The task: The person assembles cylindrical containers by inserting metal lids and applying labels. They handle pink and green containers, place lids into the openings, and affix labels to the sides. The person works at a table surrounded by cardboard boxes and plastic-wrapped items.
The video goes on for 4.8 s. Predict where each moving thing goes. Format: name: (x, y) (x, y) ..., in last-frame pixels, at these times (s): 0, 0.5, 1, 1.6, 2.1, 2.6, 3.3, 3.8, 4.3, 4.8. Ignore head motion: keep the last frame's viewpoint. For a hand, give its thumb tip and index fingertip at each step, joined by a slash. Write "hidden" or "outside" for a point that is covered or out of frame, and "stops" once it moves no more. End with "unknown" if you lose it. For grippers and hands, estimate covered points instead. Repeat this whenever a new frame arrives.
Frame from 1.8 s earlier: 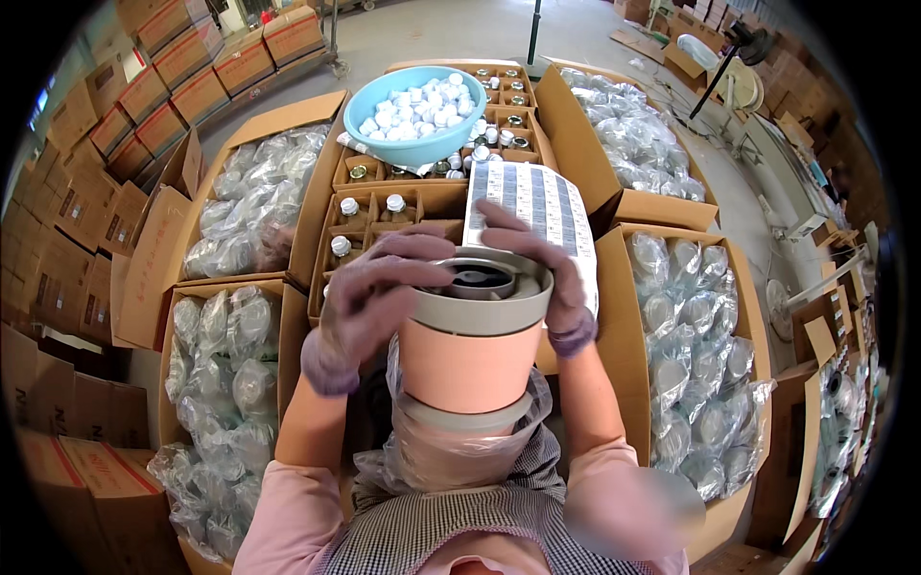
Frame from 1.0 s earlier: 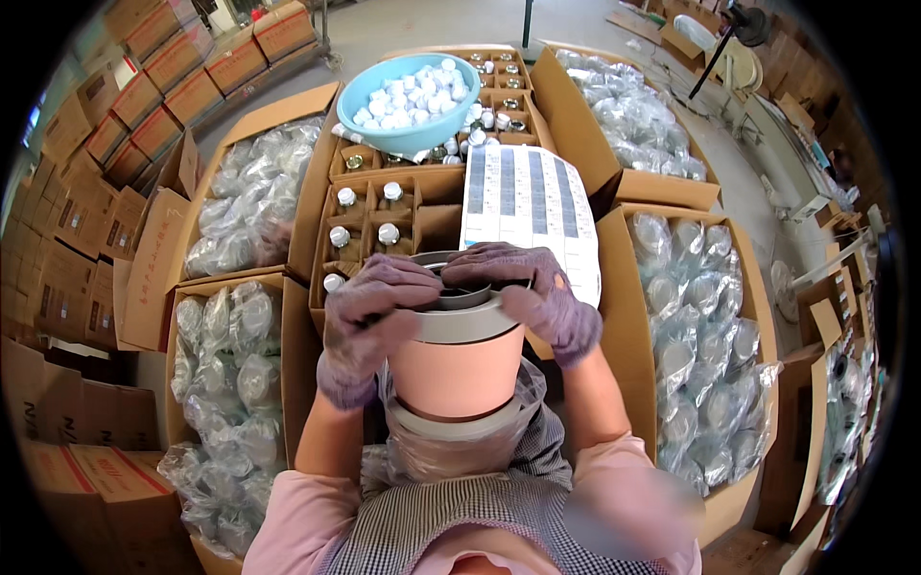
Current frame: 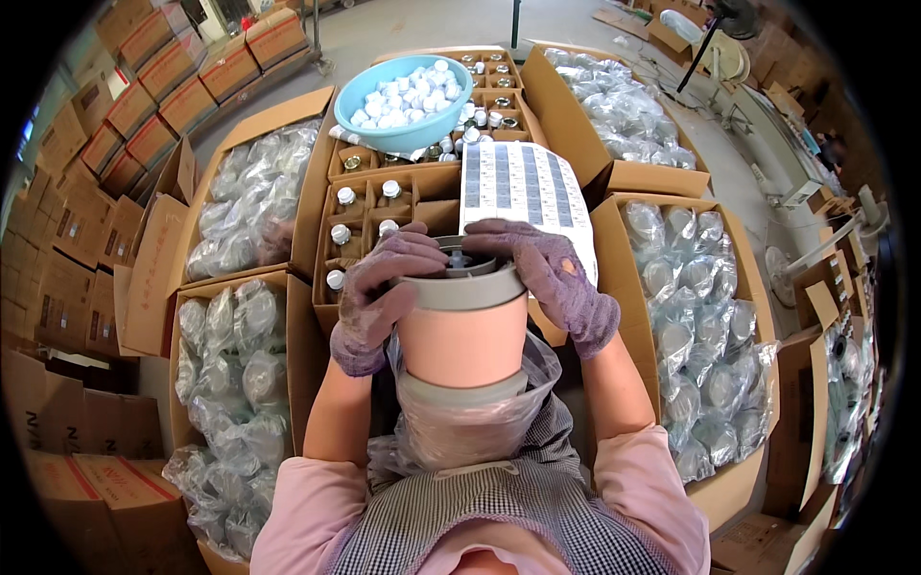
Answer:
pink thermos jug: (462, 349) (472, 361) (479, 363) (478, 354) (470, 380) (570, 399) (506, 375) (501, 379) (507, 378) (473, 419)
grey screw lid of the pink jug: (460, 270) (467, 283) (483, 289) (489, 268) (478, 298) (652, 345) (551, 281) (544, 281) (560, 280) (541, 328)
clear plastic bag of the pink jug: (463, 428) (471, 436) (482, 433) (468, 438) (466, 448) (498, 466) (481, 455) (463, 451) (482, 469) (455, 442)
left hand: (424, 304)/(437, 269) (469, 337)/(449, 273) (441, 312)/(449, 294) (416, 249)/(450, 228) (406, 289)/(454, 253) (528, 444)/(524, 359) (510, 429)/(476, 375) (502, 281)/(484, 221) (484, 444)/(460, 387) (449, 253)/(429, 253)
right hand: (503, 263)/(473, 244) (487, 304)/(485, 273) (502, 287)/(483, 274) (558, 277)/(507, 248) (532, 333)/(505, 288) (662, 384)/(614, 281) (568, 329)/(557, 260) (560, 353)/(539, 266) (571, 288)/(544, 262) (526, 315)/(528, 289)

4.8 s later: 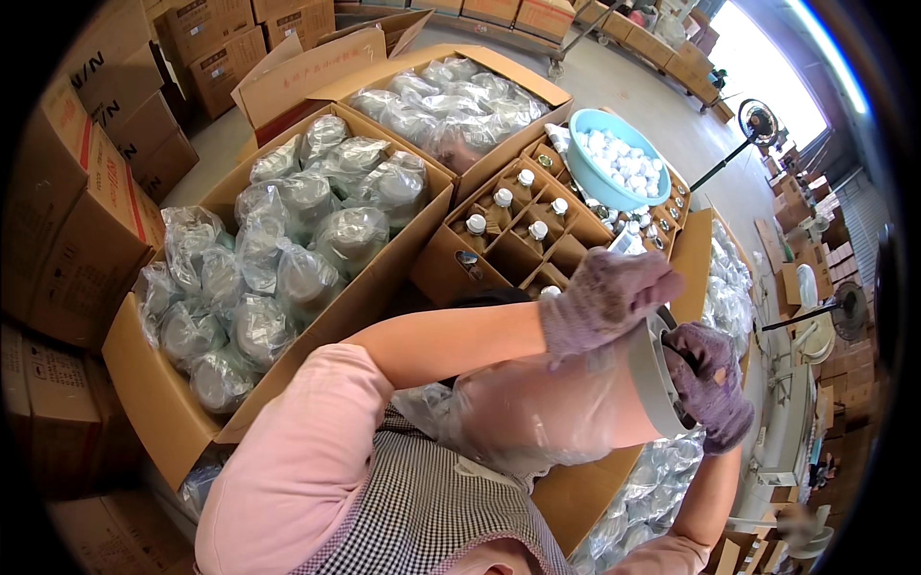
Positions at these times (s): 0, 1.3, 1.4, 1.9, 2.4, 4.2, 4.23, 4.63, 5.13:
pink thermos jug: (561, 402) (614, 402) (612, 401) (613, 390) (547, 375) (236, 204) (238, 200) (243, 187) (243, 187)
grey screw lid of the pink jug: (659, 377) (680, 368) (677, 364) (728, 365) hidden hidden hidden hidden hidden
clear plastic bag of the pink jug: (532, 410) (624, 396) (623, 395) (641, 381) (575, 366) (225, 212) (227, 210) (235, 190) (235, 190)
left hand: (658, 290)/(647, 278) (635, 408)/(638, 327) (622, 423)/(635, 328) (571, 409)/(583, 366) (494, 388)/(500, 344) (266, 273)/(268, 268) (264, 271)/(266, 266) (244, 260)/(253, 258) (328, 276)/(338, 264)
right hand: (662, 361)/(668, 350) (698, 392)/(691, 380) (703, 387)/(692, 377) (765, 394)/(777, 374) (750, 324)/(733, 312) (429, 323)/(420, 299) stops

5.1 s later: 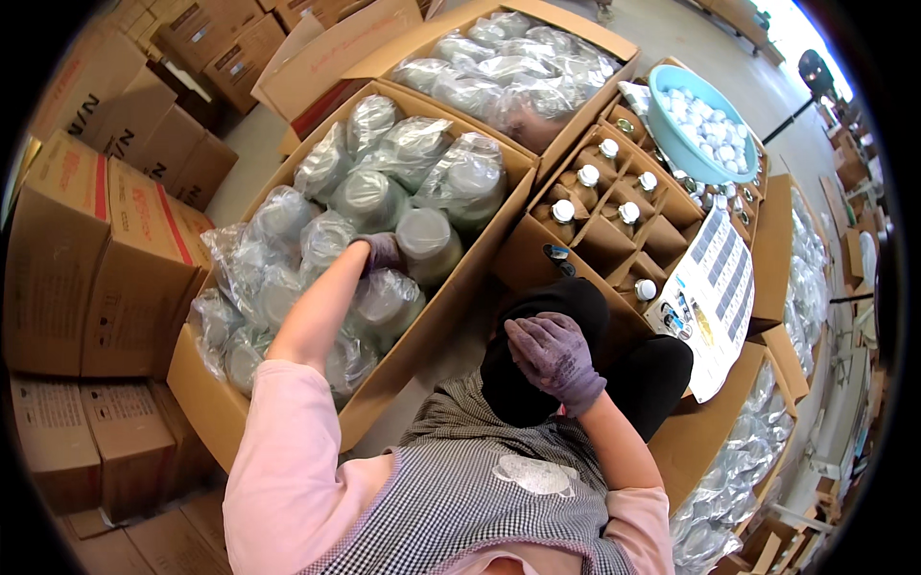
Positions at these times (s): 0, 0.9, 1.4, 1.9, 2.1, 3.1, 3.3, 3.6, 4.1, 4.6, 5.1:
green thermos jug: (427, 244) (326, 190) (674, 347) (657, 359) (640, 375) (735, 385) (723, 394) (729, 398) (729, 394) (713, 382) (689, 352)
clear plastic bag of the green jug: (427, 244) (297, 192) (688, 321) (610, 409) (583, 421) (633, 441) (621, 442) (641, 457) (656, 446) stops
grey screw lid of the green jug: hidden (86, 205) (747, 249) (711, 294) (709, 315) (784, 342) (781, 342) (785, 359) (787, 343) (773, 315) (713, 246)
dark oval Quality sticker: hidden hidden (726, 343) (665, 360) (654, 386) (749, 409) (739, 414) (750, 420) (761, 412) (759, 401) (748, 399)
left hand: (404, 272)/(414, 256) (224, 235)/(235, 182) (582, 338)/(607, 320) (585, 452)/(604, 361) (541, 453)/(570, 392) (764, 380)/(789, 313) (759, 392)/(797, 315) (777, 392)/(809, 297) (776, 369)/(798, 275) (760, 330)/(785, 280) (685, 262)/(688, 232)
right hand: (519, 346)/(513, 325) (602, 259)/(573, 242) (774, 310)/(764, 276) (620, 452)/(683, 400) (724, 434)/(742, 392) (815, 401)/(820, 342) (818, 379)/(803, 312) (824, 396)/(817, 328) (830, 374)/(803, 320) (808, 330)/(783, 309) (703, 274)/(745, 254)

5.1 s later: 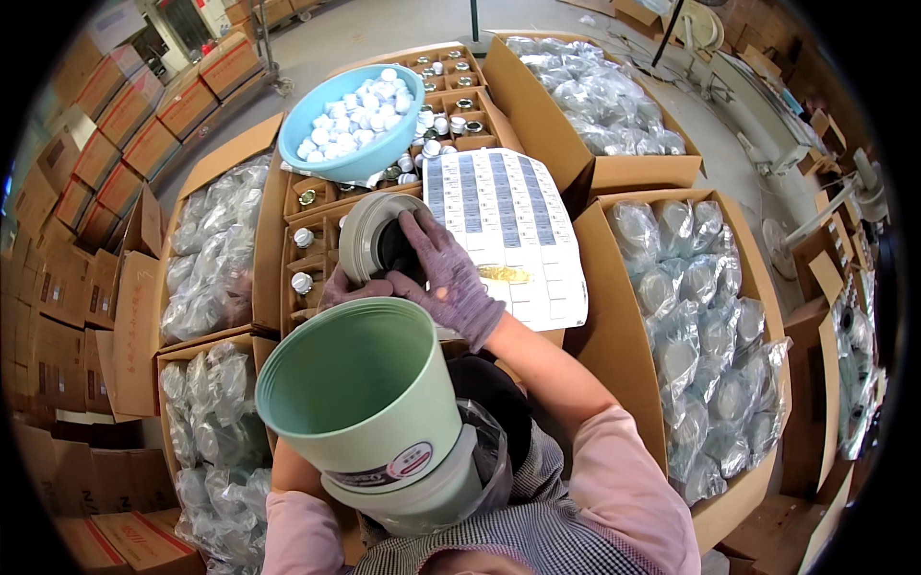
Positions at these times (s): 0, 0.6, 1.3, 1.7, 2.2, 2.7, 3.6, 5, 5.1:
grey screw lid of the green jug: (386, 241) (394, 240) (379, 248) (393, 249) (387, 257) (407, 262) (403, 260) (419, 248) (420, 246)
left hand: (380, 286)/(371, 250) (403, 287)/(374, 239) (407, 286)/(370, 230) (403, 295)/(362, 235) (399, 307)/(356, 245) (399, 319)/(354, 256) (401, 341)/(349, 276) (404, 277)/(366, 241) (413, 276)/(387, 243)
right hand: (393, 281)/(409, 212) (398, 233)/(376, 233) (388, 261)/(400, 218) (378, 258)/(374, 238) (381, 281)/(390, 237) (395, 261)/(406, 238) (391, 285)/(416, 235) (422, 285)/(424, 248) (424, 286)/(423, 251)

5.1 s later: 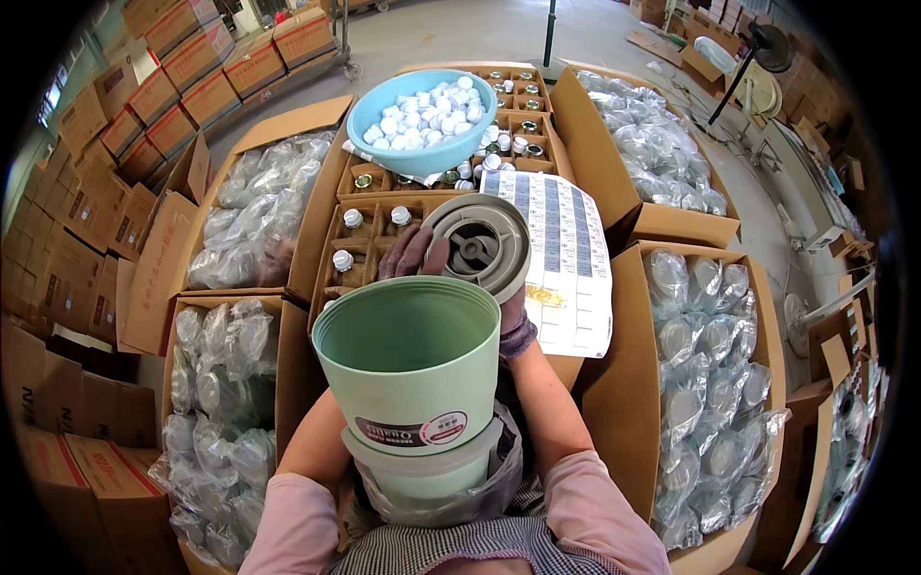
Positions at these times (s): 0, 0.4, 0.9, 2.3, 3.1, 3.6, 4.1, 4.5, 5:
green thermos jug: (416, 395) (416, 395) (416, 395) (416, 395) (416, 395) (420, 427) (430, 438) (432, 420) (480, 421)
clear plastic bag of the green jug: (439, 496) (439, 496) (439, 496) (439, 496) (439, 496) (449, 485) (452, 490) (487, 472) (463, 484)
yellow utility knife: (544, 295) (544, 295) (544, 295) (531, 290) (371, 246) (358, 382) (372, 390) hidden hidden
dark oval Quality sticker: (412, 431) (412, 431) (412, 431) (412, 431) (412, 431) (413, 429) (427, 441) (382, 381) (362, 351)
left hand: (458, 275)/(441, 239) (467, 296)/(473, 260) (477, 292)/(470, 245) (486, 296)/(485, 245) (358, 225)/(381, 224) (366, 393)/(361, 382) (391, 409)/(381, 395) (400, 557)/(398, 549) (354, 347)/(342, 353)
right hand: (462, 288)/(468, 255) (458, 285)/(462, 247) (468, 244)/(470, 222) (536, 296)/(551, 284) (457, 225)/(455, 228) (450, 356)/(451, 335) (461, 367)/(466, 351) (474, 358)/(472, 339) (550, 388)/(557, 348)

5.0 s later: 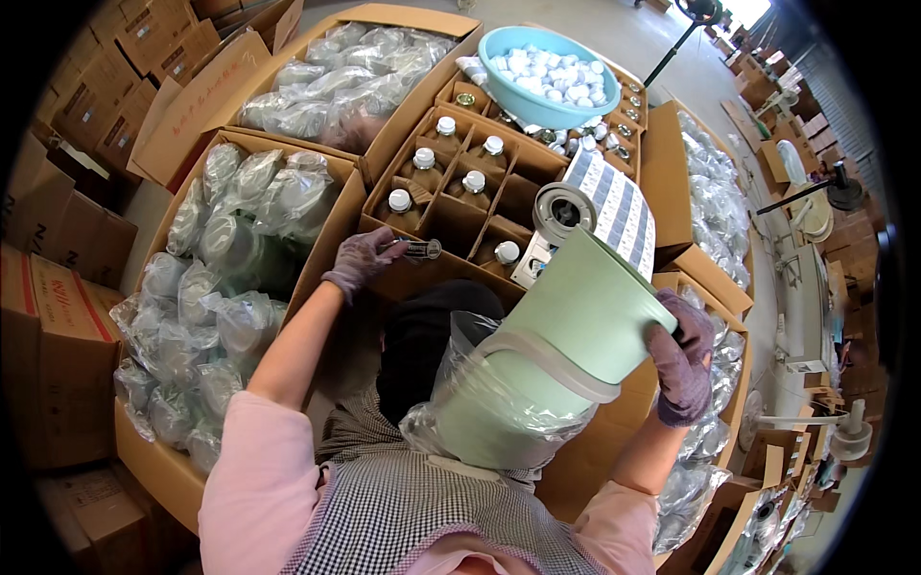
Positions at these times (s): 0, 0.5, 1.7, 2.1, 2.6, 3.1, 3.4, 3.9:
green thermos jug: (554, 352) (550, 343) (543, 322) (543, 322) (560, 348) (533, 336) stops
clear plastic bag of the green jug: (489, 414) (487, 411) (496, 409) (496, 409) (493, 422) (490, 437) (490, 420) (486, 427)
yellow utility knife: hidden hidden (519, 178) (507, 207) (515, 267) (516, 355) (551, 268) hidden
left hand: (405, 243)/(388, 245) (381, 229)/(374, 237) (534, 179)/(528, 173) (532, 221)/(532, 214) (518, 303)/(530, 289) (541, 364)/(531, 337) (546, 276)/(546, 267) (566, 313)/(541, 307)
right hand: (646, 339)/(645, 313) (707, 301)/(659, 275) (603, 163)/(594, 162) (656, 224)/(637, 212) (690, 318)/(666, 329) (630, 272)/(621, 244) (620, 269)/(615, 244) (618, 275)/(615, 244)

